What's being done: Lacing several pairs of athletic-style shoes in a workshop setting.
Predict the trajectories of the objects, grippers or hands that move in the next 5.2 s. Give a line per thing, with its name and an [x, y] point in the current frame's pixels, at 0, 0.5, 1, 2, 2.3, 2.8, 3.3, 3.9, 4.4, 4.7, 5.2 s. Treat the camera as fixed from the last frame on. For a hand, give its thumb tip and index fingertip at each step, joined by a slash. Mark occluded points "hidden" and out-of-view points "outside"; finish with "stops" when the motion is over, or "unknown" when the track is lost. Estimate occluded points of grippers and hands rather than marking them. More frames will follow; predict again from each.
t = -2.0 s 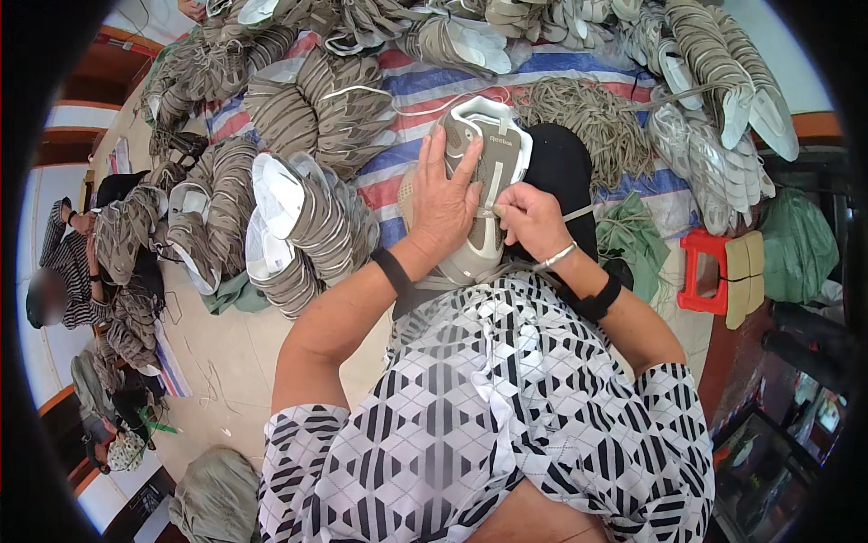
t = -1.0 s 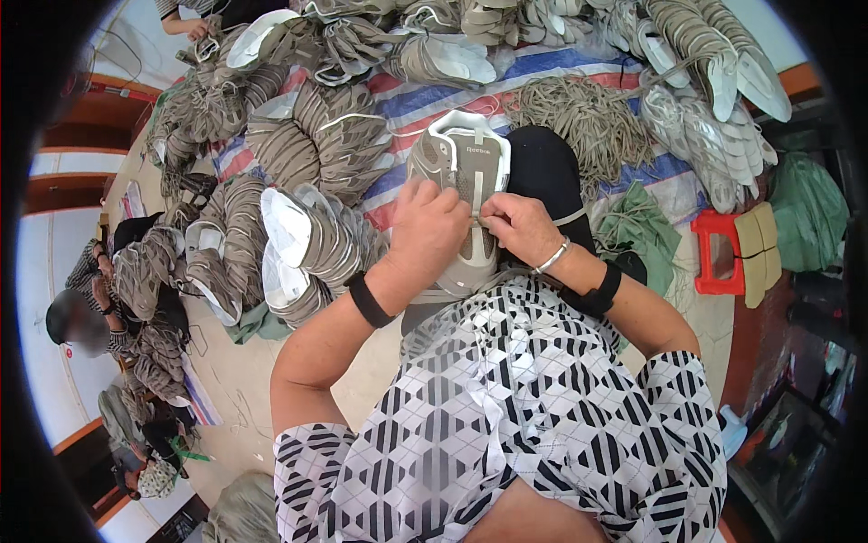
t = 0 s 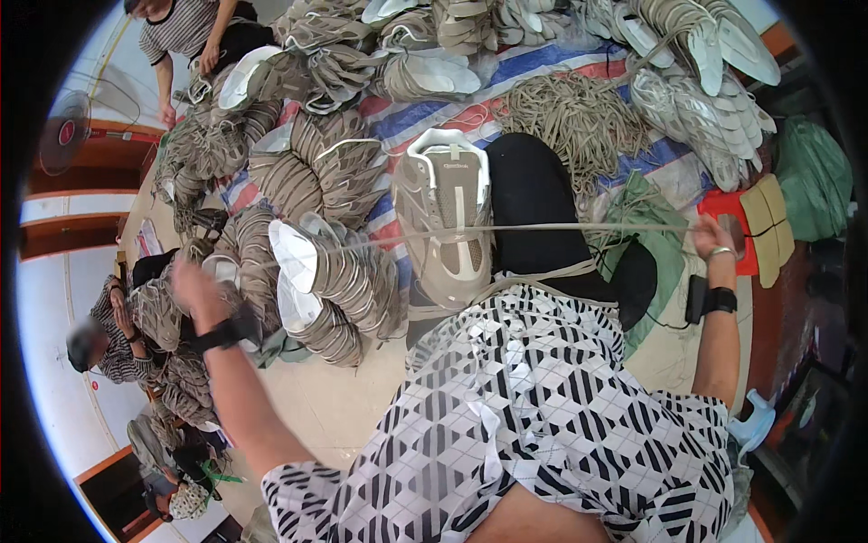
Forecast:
flat taupe shoelace: [461, 229] [445, 244] [455, 233] [490, 236] [477, 244] [484, 242] [485, 245] [493, 248] [480, 236] [482, 242] [490, 241]
left hand: [200, 257]/[197, 257] [144, 448]/[147, 454] [351, 225]/[360, 212] [477, 228]/[474, 226] [466, 231]/[465, 228] [478, 229]/[472, 234] [481, 235]/[476, 227] [489, 236]/[483, 228] [468, 223]/[473, 222] [473, 229]/[472, 224] [485, 230]/[478, 226]
right hand: [696, 211]/[691, 207] [763, 326]/[751, 333] [619, 149]/[605, 148] [455, 154]/[459, 150] [505, 163]/[499, 168] [496, 243]/[499, 241] [495, 241]/[500, 241] [499, 238]/[504, 242] [493, 233]/[498, 231] [487, 238]/[495, 250] [495, 235]/[503, 240]

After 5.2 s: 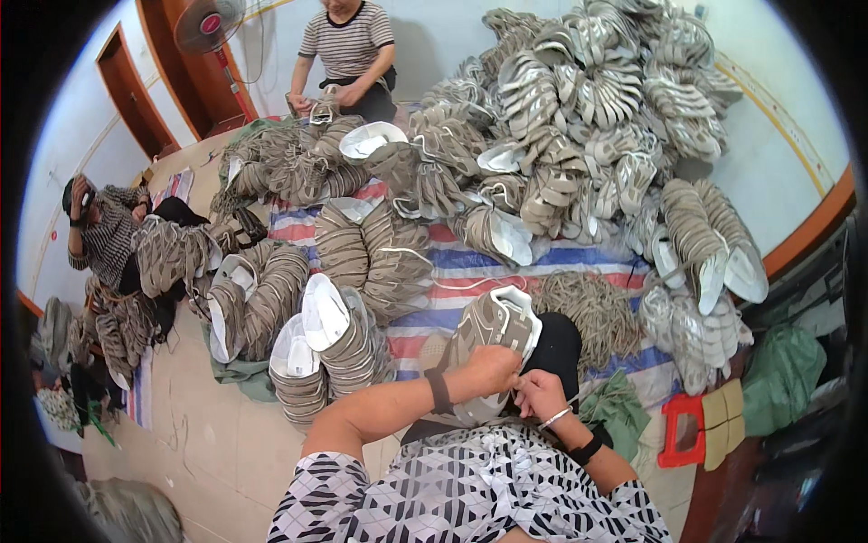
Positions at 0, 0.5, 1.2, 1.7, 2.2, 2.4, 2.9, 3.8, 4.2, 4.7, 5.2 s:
flat taupe shoelace: [517, 384] [516, 389] [509, 380] [509, 389] [507, 383] [507, 375] [511, 369] [504, 372] [495, 370] [497, 370] [490, 369]
left hand: [516, 375]/[511, 371] [516, 378]/[510, 372] [515, 362]/[520, 355] [518, 371]/[510, 368] [505, 371]/[498, 373] [517, 318]/[518, 317] [496, 325]/[497, 320] [483, 369]/[474, 367] [485, 366]/[477, 373] [488, 365]/[479, 366] [485, 356]/[479, 347]
right hand: [518, 382]/[521, 388] [528, 378]/[524, 382] [516, 380]/[521, 366] [522, 381]/[526, 374] [521, 379]/[525, 375] [528, 376]/[528, 369] [657, 331]/[652, 330] [526, 334]/[521, 340] [502, 359]/[501, 372] [502, 350]/[501, 363] [495, 359]/[497, 363]

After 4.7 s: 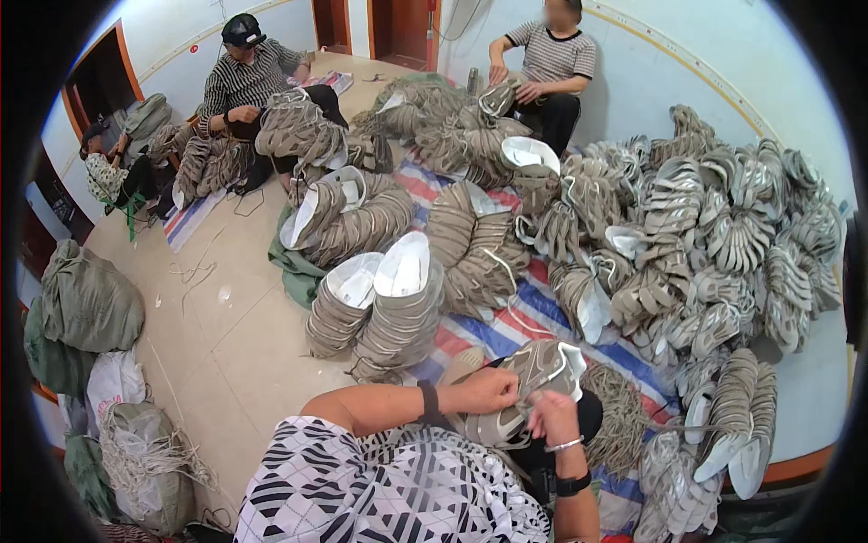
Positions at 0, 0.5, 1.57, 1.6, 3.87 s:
taupe shoe upper with white collar: [529, 390] [526, 390] [538, 400] [536, 397] [544, 403]
flat taupe shoelace: [522, 407] [518, 403] [523, 417] [524, 416] [605, 423]
left hand: [518, 398]/[510, 394] [522, 389]/[523, 379] [513, 411]/[520, 401] [513, 408]/[522, 400] [596, 418]/[584, 425]
right hand: [538, 394]/[529, 404] [528, 397]/[526, 402] [553, 398]/[554, 392] [567, 395]/[570, 392] [728, 421]/[729, 403]

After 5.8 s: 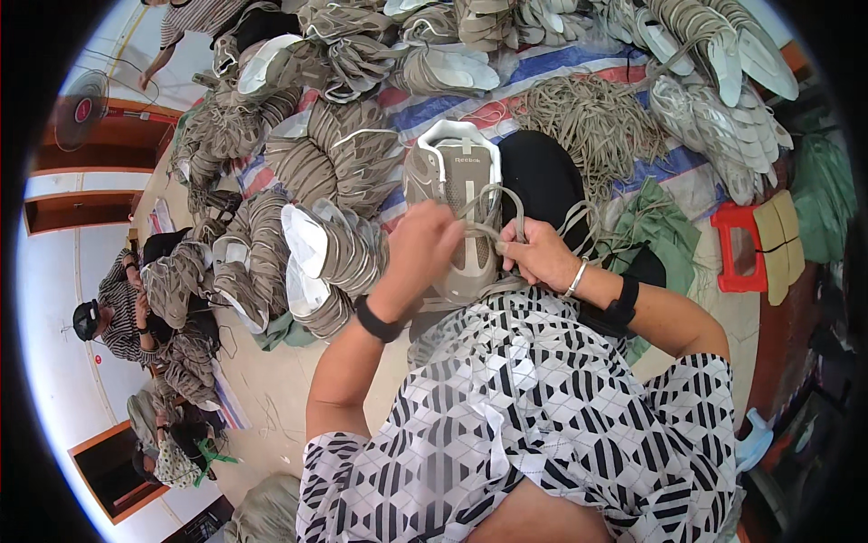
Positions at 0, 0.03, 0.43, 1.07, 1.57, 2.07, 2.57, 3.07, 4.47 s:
flat taupe shoelace: [491, 233] [491, 236] [493, 223] [471, 164] [475, 197] [488, 219] [493, 216] [484, 219] [470, 224]
left hand: [462, 228]/[449, 228] [459, 230]/[449, 229] [473, 236]/[477, 223] [475, 248]/[464, 226] [477, 252]/[451, 215] [450, 223]/[443, 203] [368, 189]/[382, 194] [174, 334]/[175, 341] [437, 224]/[438, 234]
right hand: [500, 247]/[503, 247] [501, 247]/[504, 246] [505, 237]/[510, 226] [491, 63]/[498, 81] [451, 85]/[465, 101] [517, 193]/[540, 190] [624, 187]/[617, 186] [731, 222]/[728, 227] [526, 216]/[522, 211]

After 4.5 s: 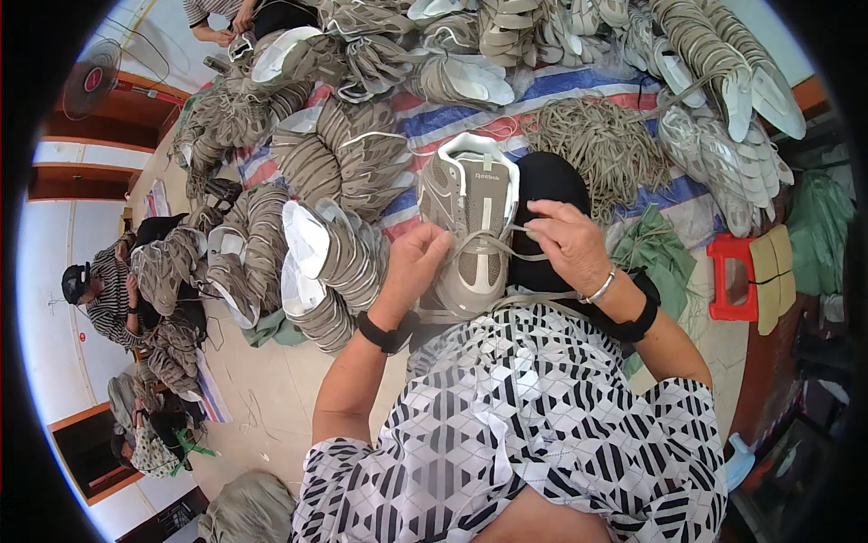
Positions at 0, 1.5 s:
left hand: [449, 237]/[449, 247] [439, 228]/[447, 217]
right hand: [538, 238]/[535, 232] [503, 242]/[500, 227]

